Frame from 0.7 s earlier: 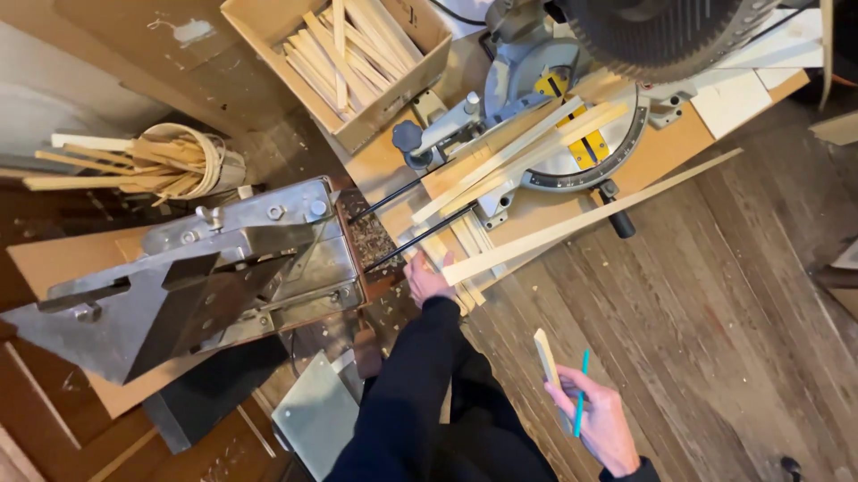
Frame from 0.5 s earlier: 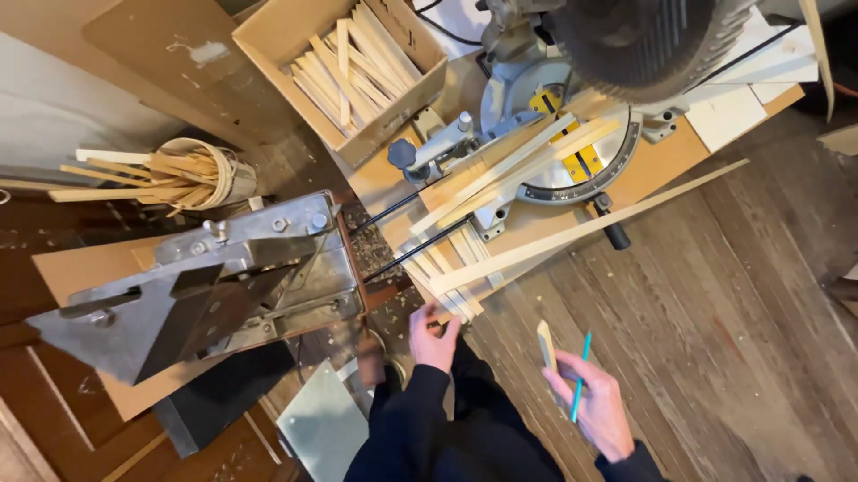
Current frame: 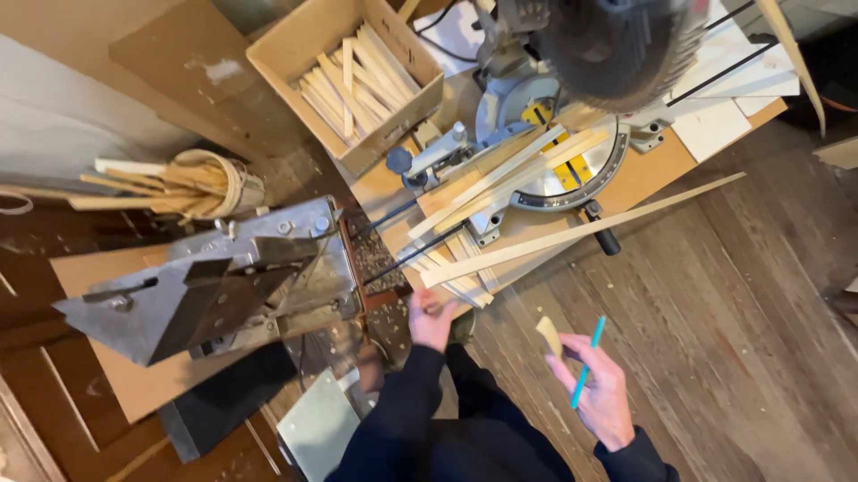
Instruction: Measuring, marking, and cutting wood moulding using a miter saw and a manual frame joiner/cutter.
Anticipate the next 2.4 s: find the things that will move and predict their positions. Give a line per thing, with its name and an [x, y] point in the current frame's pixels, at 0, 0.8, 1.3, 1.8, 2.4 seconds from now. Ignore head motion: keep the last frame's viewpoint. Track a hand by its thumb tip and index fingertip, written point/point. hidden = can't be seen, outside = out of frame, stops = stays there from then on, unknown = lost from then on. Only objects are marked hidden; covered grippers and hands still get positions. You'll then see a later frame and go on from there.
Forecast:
long thin wood moulding strip: [585, 229] [613, 246] [607, 380] [393, 426] outside
short mitered wood moulding piece: [550, 337] [565, 324] [653, 406] outside [506, 419]
teal pencil: [587, 363] [606, 351] [700, 432] outside outside
left hand: [454, 304]/[429, 288] [446, 292]/[437, 267] outside/[471, 470] outside/[162, 481] outside
right hand: [550, 361]/[561, 339] [568, 355]/[571, 332] [599, 421]/[651, 402] [460, 467]/[452, 457] [499, 465]/[470, 409]

